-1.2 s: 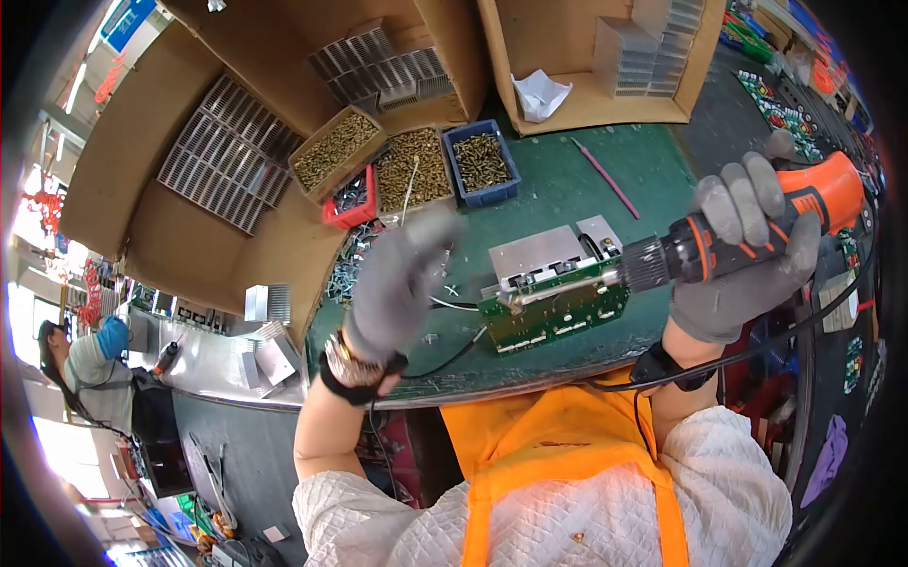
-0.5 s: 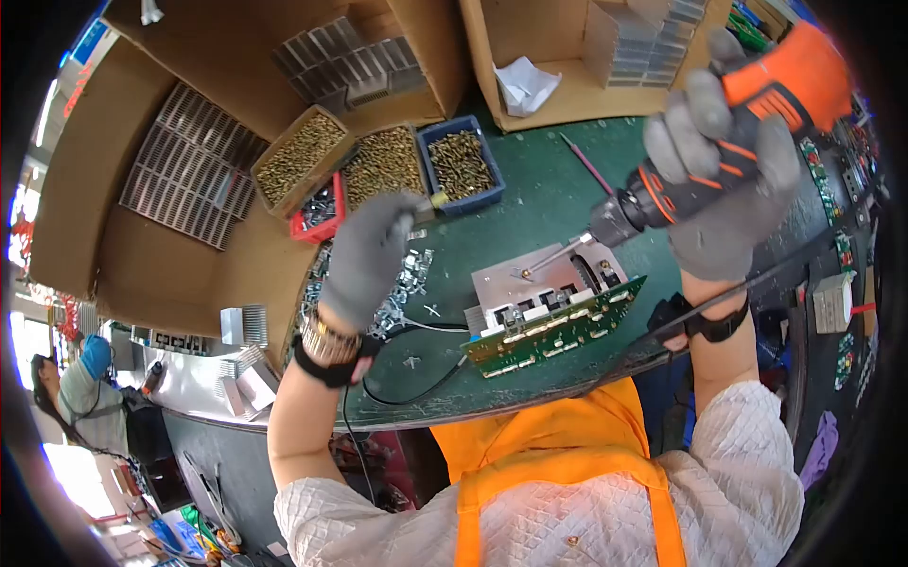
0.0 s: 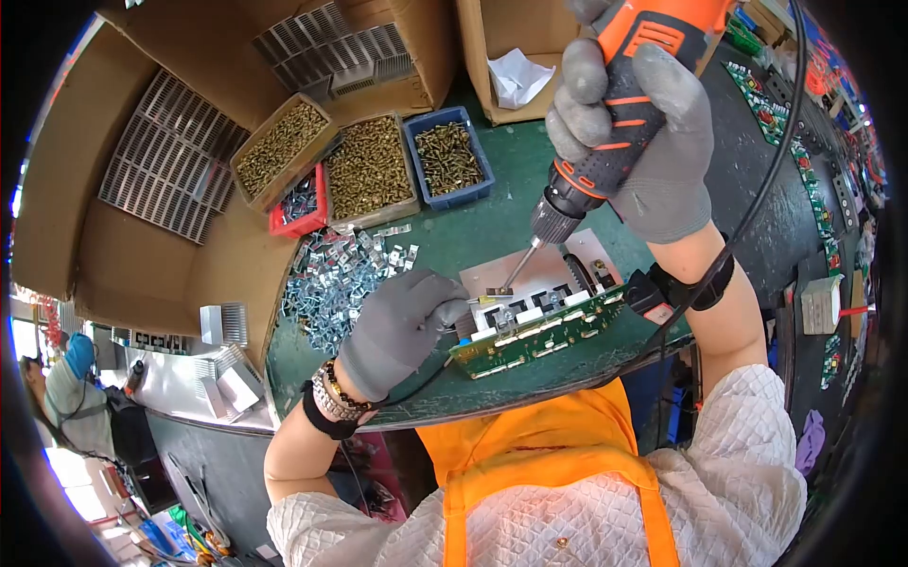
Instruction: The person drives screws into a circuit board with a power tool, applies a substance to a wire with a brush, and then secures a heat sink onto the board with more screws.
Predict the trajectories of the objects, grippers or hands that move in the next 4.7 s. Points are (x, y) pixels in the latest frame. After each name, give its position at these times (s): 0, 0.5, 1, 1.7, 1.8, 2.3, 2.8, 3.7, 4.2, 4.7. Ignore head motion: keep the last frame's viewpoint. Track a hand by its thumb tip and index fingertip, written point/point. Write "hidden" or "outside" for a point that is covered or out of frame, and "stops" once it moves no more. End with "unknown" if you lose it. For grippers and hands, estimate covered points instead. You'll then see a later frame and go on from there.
orange and black power drill: (627, 96) (562, 97) (500, 104) (494, 94) (492, 86) (478, 95) (438, 102) (447, 115) (457, 112) (447, 116)
left hand: (461, 310)/(458, 296) (463, 305)/(458, 300) (463, 308)/(463, 301) (457, 315)/(484, 299) (458, 315)/(485, 297) (469, 318)/(483, 297) (469, 319)/(481, 299) (469, 320)/(487, 300) stops
right hand: (658, 55)/(591, 38) (558, 33)/(495, 13) (451, 63)/(414, 56) outside/(412, 11) outside/(410, 5) outside/(386, 5) outside/(339, 11) (377, 57)/(398, 100) (394, 54)/(402, 95) (392, 57)/(377, 79)

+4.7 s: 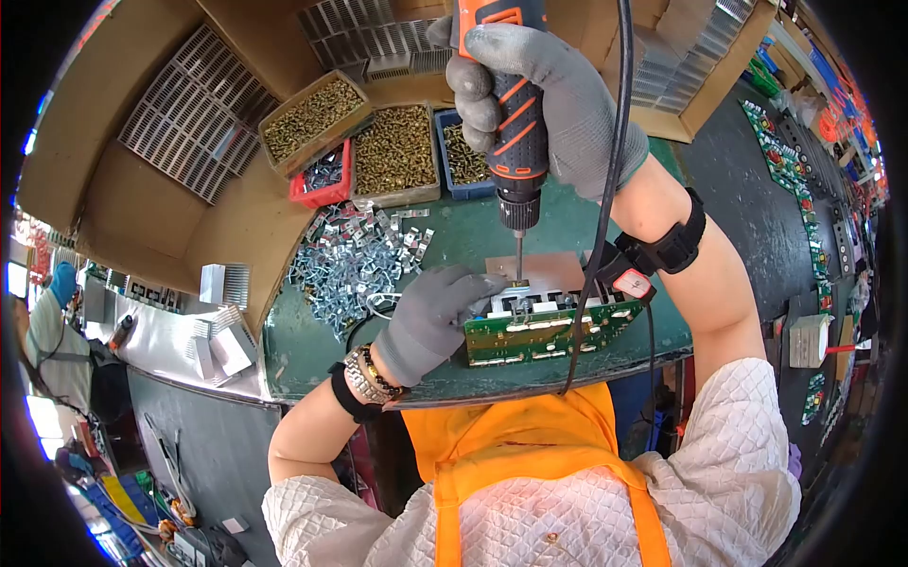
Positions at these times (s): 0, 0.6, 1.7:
orange and black power drill: (509, 99) (681, 86) (679, 389)
green circuit board with aluminum heat sink: (550, 309) (534, 318) (271, 436)
left hand: (483, 308)/(500, 282) (462, 313)/(490, 286) (339, 495)/(250, 441)
right hand: (477, 41)/(450, 58) (676, 109)/(641, 85) (516, 443)/(513, 369)

